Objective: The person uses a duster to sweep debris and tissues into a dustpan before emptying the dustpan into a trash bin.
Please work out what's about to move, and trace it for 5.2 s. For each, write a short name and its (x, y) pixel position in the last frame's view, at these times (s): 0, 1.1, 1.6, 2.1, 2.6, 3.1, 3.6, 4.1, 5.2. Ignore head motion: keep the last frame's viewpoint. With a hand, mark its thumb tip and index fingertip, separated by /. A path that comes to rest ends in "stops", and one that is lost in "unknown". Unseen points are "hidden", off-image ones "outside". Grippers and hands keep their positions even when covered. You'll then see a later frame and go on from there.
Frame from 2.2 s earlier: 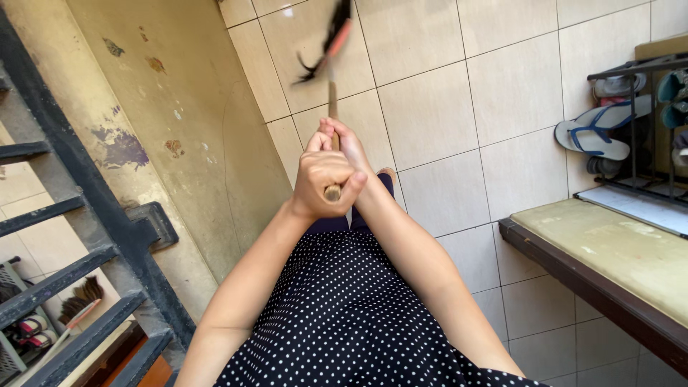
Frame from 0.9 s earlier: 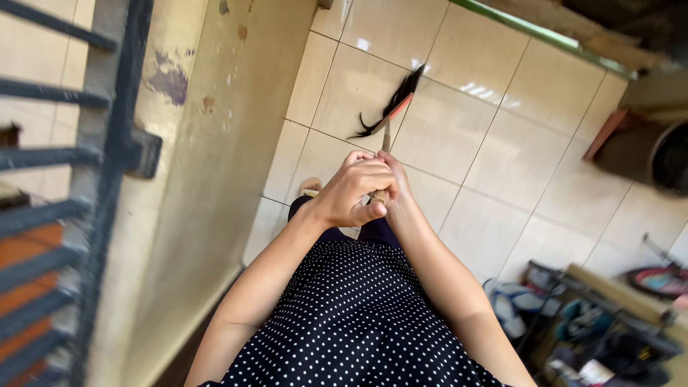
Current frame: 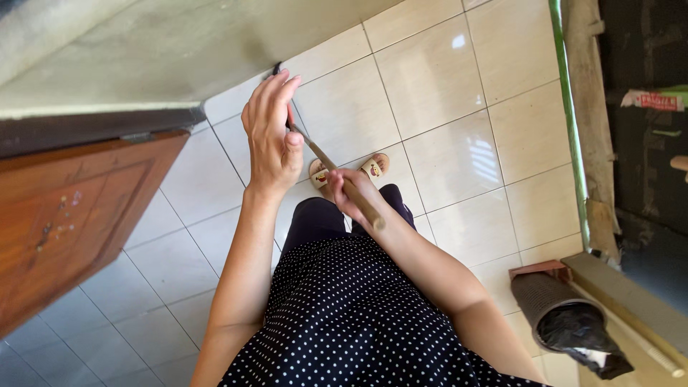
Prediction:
broom with wooden handle and black bristles: (319, 154) (331, 148) (353, 131) (458, 115) (403, 99) (456, 86) (477, 64) (426, 50) outside
left hand: (294, 135)/(295, 78) (257, 133)/(260, 86) (287, 115)/(288, 72) (322, 115)/(325, 69) (369, 82)/(362, 36) (401, 51)/(391, 2) (414, 31)/outside (448, 16)/outside outside
right hand: (338, 170)/(331, 172) (352, 170)/(341, 172) (388, 138)/(377, 138) (460, 136)/(453, 134) (430, 120)/(420, 118) (492, 98)/(480, 97) (455, 80)/(449, 81) (453, 62)/(436, 63) outside

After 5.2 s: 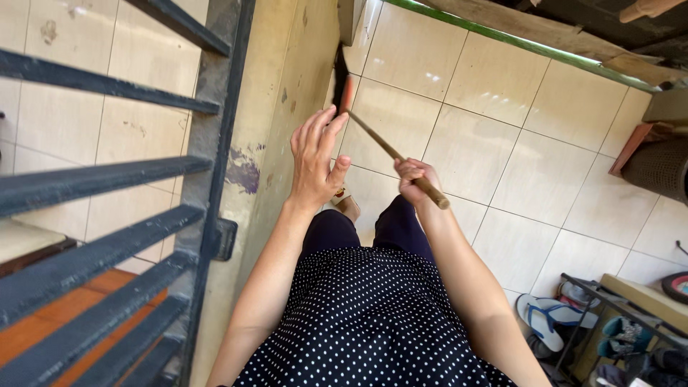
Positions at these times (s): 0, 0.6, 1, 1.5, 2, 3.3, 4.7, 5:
broom with wooden handle and black bristles: (378, 140) (450, 81) (546, 107) (599, 100) (621, 76) (545, 65) (480, 72) (493, 28)
left hand: (348, 156)/(343, 115) (391, 78)/(394, 46) (535, 35)/(536, 7) (603, 87)/(604, 78) (624, 65)/(616, 68) (529, 34)/(520, 44) (485, 20)/(472, 42) (515, 15)/(498, 40)
right hand: (409, 160)/(401, 161) (454, 124)/(448, 124) (523, 111)/(521, 115) (553, 106)/(545, 106) (559, 97)/(557, 98) (499, 84)/(496, 86) (430, 74)/(431, 79) (435, 46)/(436, 54)

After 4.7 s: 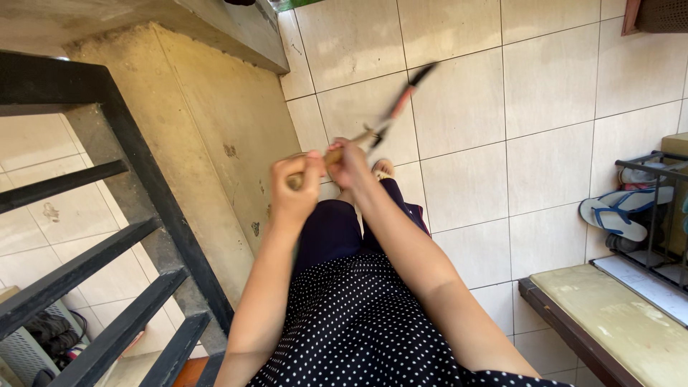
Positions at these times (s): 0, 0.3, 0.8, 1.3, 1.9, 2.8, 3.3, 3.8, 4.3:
broom with wooden handle and black bristles: (363, 141) (340, 123) (402, 171) (315, 136) (302, 113) (383, 25) (379, 41) (380, 42) (392, 51)
left hand: (314, 156)/(319, 173) (320, 175)/(325, 190) (351, 165)/(347, 187) (271, 169)/(278, 186) (288, 65)/(292, 58) outside outside outside outside
right hand: (335, 139)/(338, 143) (316, 132)/(322, 140) (374, 159)/(375, 162) (298, 134)/(296, 136) (324, 103)/(323, 106) outside outside outside outside

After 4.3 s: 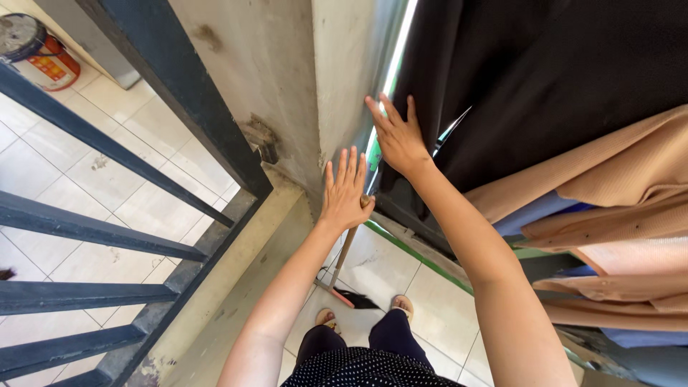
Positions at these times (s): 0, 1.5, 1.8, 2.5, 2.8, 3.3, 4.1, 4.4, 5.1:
broom with wooden handle and black bristles: (347, 243) (261, 271) (247, 286) (242, 281) (243, 296) (244, 305) (262, 353) outside outside
black sliding gate with green frame: (537, 267) (400, 300) (375, 327) (379, 347) (379, 350) (408, 372) outside stops
large black garment: (527, 86) (424, 80) (416, 106) (413, 144) (417, 164) (445, 188) (401, 258) outside outside
left hand: (371, 199)/(360, 154) (291, 206)/(280, 163) (279, 214)/(266, 172) (268, 228)/(248, 190) (266, 240)/(243, 203) (268, 251)/(242, 216) (282, 304)/(249, 279) (298, 377)/(265, 344) outside
right hand: (382, 134)/(383, 113) (335, 118)/(335, 99) (332, 125)/(332, 104) (333, 155)/(332, 136) (335, 169)/(336, 151) (362, 183)/(368, 158) (333, 294)/(333, 281) (308, 363)/(301, 376) outside

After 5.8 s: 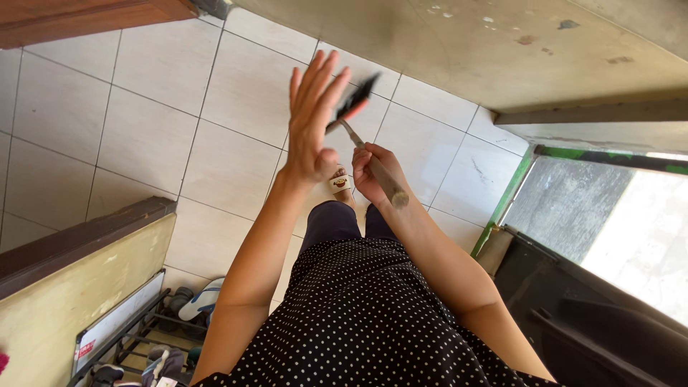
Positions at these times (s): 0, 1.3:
broom with wooden handle and black bristles: (356, 140) (494, 117)
left hand: (331, 152)/(345, 69) (586, 76)/(582, 23)
right hand: (366, 142)/(364, 148) (513, 134)/(503, 129)

